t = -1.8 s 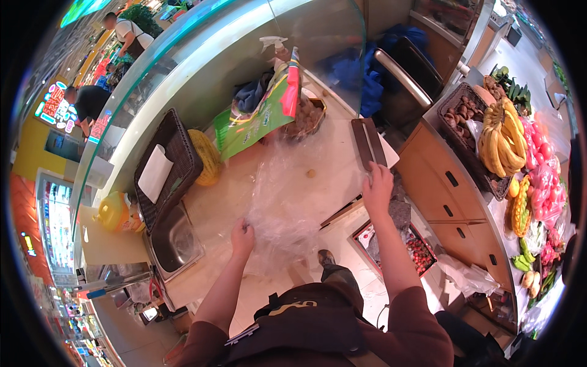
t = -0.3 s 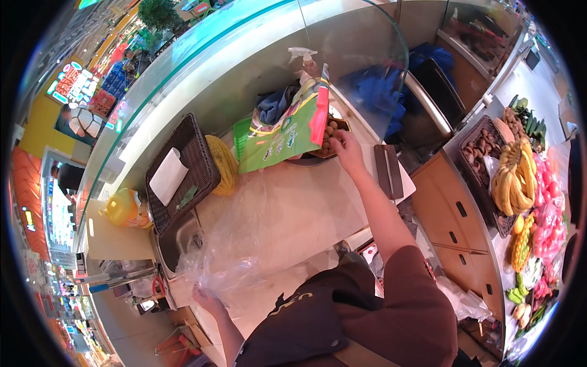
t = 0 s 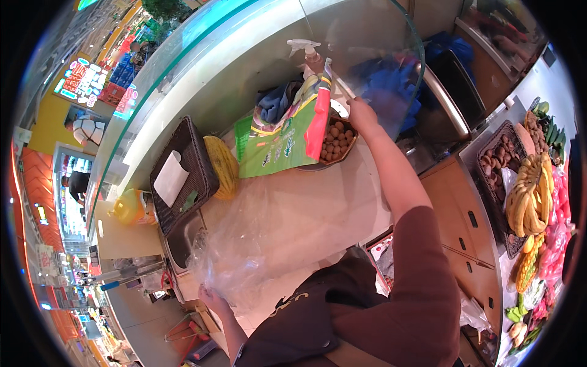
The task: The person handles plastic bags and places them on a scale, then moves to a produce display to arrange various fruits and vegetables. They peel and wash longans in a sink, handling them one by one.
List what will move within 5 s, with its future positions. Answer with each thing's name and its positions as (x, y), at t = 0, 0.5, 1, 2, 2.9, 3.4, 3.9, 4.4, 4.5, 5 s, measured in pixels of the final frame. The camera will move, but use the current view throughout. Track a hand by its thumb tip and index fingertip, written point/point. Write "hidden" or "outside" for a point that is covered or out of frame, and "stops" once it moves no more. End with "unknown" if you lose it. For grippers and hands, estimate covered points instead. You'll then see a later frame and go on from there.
gold-rimmed octagonal bowl of longans: (334, 141) (334, 141) (337, 144) (271, 225) (246, 268) (243, 264) (249, 267) (256, 264) stops
round tan longan: hidden hidden hidden hidden hidden hidden (249, 262) (290, 195) (319, 167) hidden
left hand: (209, 289)/(202, 284) (211, 291)/(204, 288) (216, 288)/(210, 284) (249, 262)/(230, 249) (244, 288)/(242, 276) (243, 287)/(236, 275) (247, 287)/(245, 276) (253, 286)/(252, 275) stops
right hand: (355, 110)/(351, 106) (345, 114)/(344, 103) (346, 152)/(345, 146) (296, 230)/(293, 222) (266, 278)/(262, 276) (264, 278)/(262, 270) (249, 262)/(249, 259) (294, 194)/(292, 195) (319, 166)/(317, 167) (340, 189)/(338, 183)

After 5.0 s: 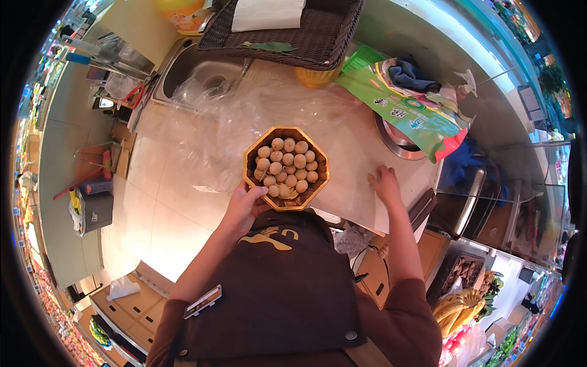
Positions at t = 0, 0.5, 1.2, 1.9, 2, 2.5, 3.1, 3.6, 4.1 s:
gold-rimmed octagonal bowl of longans: (287, 168) (295, 173) (307, 158) stops
round tan longan: hidden hidden (316, 165) (286, 187) (288, 189) (297, 184) (315, 187) (303, 187) (301, 194)
left hand: (265, 188)/(265, 173) (275, 192)/(274, 175) (294, 167)/(281, 148) (285, 185)/(286, 188) (283, 183)/(286, 189) (293, 180)/(302, 181) (308, 176)/(317, 176) (305, 187)/(302, 183) (302, 195)/(300, 191)
right hand: (377, 175)/(380, 169) (329, 174)/(330, 160) (321, 166)/(314, 162) (290, 193)/(283, 180) (290, 195)/(285, 180) (383, 149)/(384, 140) (311, 191)/(307, 176) (309, 189)/(302, 176) (306, 196)/(304, 193)

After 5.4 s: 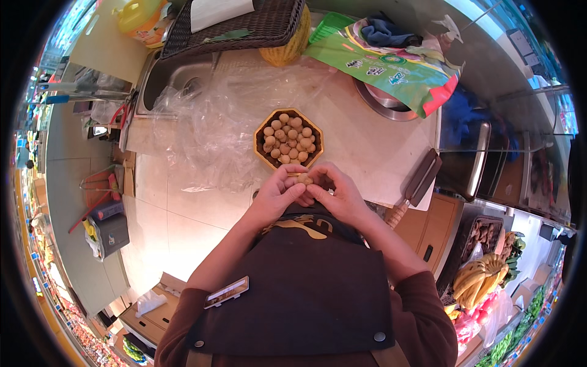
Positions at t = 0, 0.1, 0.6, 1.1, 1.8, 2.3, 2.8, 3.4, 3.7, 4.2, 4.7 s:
round tan longan: (305, 180) (304, 180) (299, 194) (299, 184) (304, 201) (306, 203) (311, 198) (310, 182) (311, 178) (318, 172) hidden
left hand: (303, 183)/(306, 171) (305, 185)/(307, 173) (300, 200)/(300, 189) (299, 189)/(300, 175) (305, 211)/(304, 204) (306, 206)/(306, 199) (305, 197)/(311, 188) (304, 182)/(304, 176) (311, 175)/(312, 172) (318, 179)/(315, 174) (304, 170)/(307, 157)
right hand: (311, 187)/(310, 175) (312, 188)/(311, 175) (308, 200)/(307, 192) (311, 199)/(313, 189) (308, 204)/(309, 197) (312, 204)/(310, 197) (315, 199)/(315, 194) (316, 178)/(314, 172) (315, 176)/(315, 168) (321, 177)/(321, 165) (404, 109)/(402, 108)

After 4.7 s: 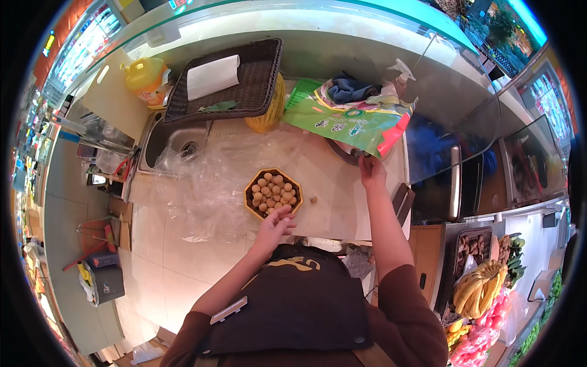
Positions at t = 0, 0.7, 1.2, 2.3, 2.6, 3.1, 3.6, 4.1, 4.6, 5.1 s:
gold-rimmed octagonal bowl of longans: (273, 195) (273, 197) (282, 207) (287, 203) stops
pair of tan longans on a stem: hidden hidden hidden hidden hidden (282, 208) (288, 215) (279, 228) (277, 212) hidden
left hand: (288, 219)/(290, 209) (269, 215)/(263, 208) (269, 224)/(264, 213) (286, 221)/(280, 212) (281, 221)/(277, 211) (288, 213)/(281, 200) (279, 207)/(291, 216) (278, 213)/(286, 224) (277, 207)/(283, 211) (268, 203)/(275, 200)
right hand: (372, 155)/(370, 154) (342, 175)/(343, 170) (292, 206)/(289, 201) (349, 161)/(352, 154) (293, 210)/(292, 203) (288, 206)/(290, 205) (293, 206)/(293, 207) (328, 194)/(328, 192) (307, 210)/(307, 202) (313, 200)/(316, 188)

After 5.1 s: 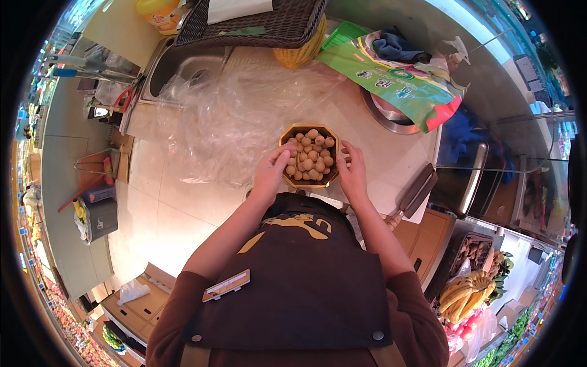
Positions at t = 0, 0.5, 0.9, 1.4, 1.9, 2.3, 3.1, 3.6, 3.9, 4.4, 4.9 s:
clear plastic bag: (222, 118) (222, 118) (222, 118) (222, 118) (249, 111) (189, 106) (203, 95) (257, 127) (251, 113) hidden hidden
gold-rimmed octagonal bowl of longans: (309, 156) (339, 142) (329, 141) (253, 144) (146, 159) (132, 130) (189, 58) (205, 76) (206, 87) (180, 76) (184, 76)
left hand: (287, 151)/(294, 147) (281, 163)/(280, 155) (288, 154)/(289, 147) (232, 154)/(248, 148) (144, 172)/(158, 165) (134, 143)/(142, 136) (190, 68)/(196, 67) (201, 85)/(205, 86) (203, 90)/(206, 92) (183, 91)/(184, 98) (207, 66)/(219, 63)
right hand: (337, 156)/(342, 143) (354, 156)/(349, 153) (354, 152)/(348, 150) (317, 142)/(308, 135) (289, 142)/(286, 127) (217, 76)/(217, 76) (183, 85)/(190, 74) (281, 122)/(285, 121) (289, 95)/(296, 83) (221, 72)/(218, 70) (205, 70)/(208, 70)

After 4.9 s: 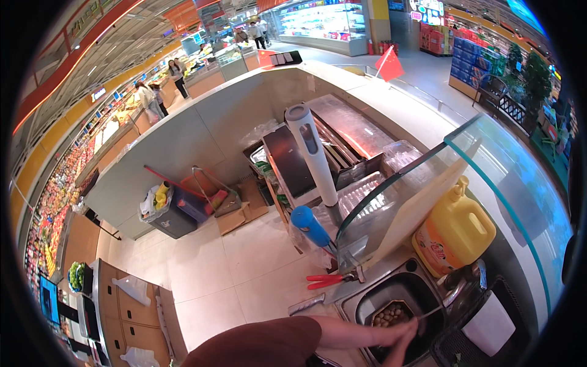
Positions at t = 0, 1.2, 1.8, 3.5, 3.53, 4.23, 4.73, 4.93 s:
gold-rimmed octagonal bowl of longans: (392, 317) (404, 317) (403, 327) (400, 328) (398, 328) (402, 326) (401, 328) (396, 325)
left hand: (410, 315)/(420, 322) (395, 313)/(390, 315) (394, 325)/(398, 328) (388, 314)/(394, 319) (388, 314)/(394, 319) (391, 313)/(398, 315) (390, 313)/(396, 316) (385, 310)/(393, 313)
right hand: (404, 313)/(403, 306) (387, 318)/(400, 309) (391, 329)/(405, 320) (394, 325)/(410, 315) (390, 323)/(407, 313) (384, 325)/(396, 314) (391, 325)/(409, 315) (383, 328)/(399, 312)

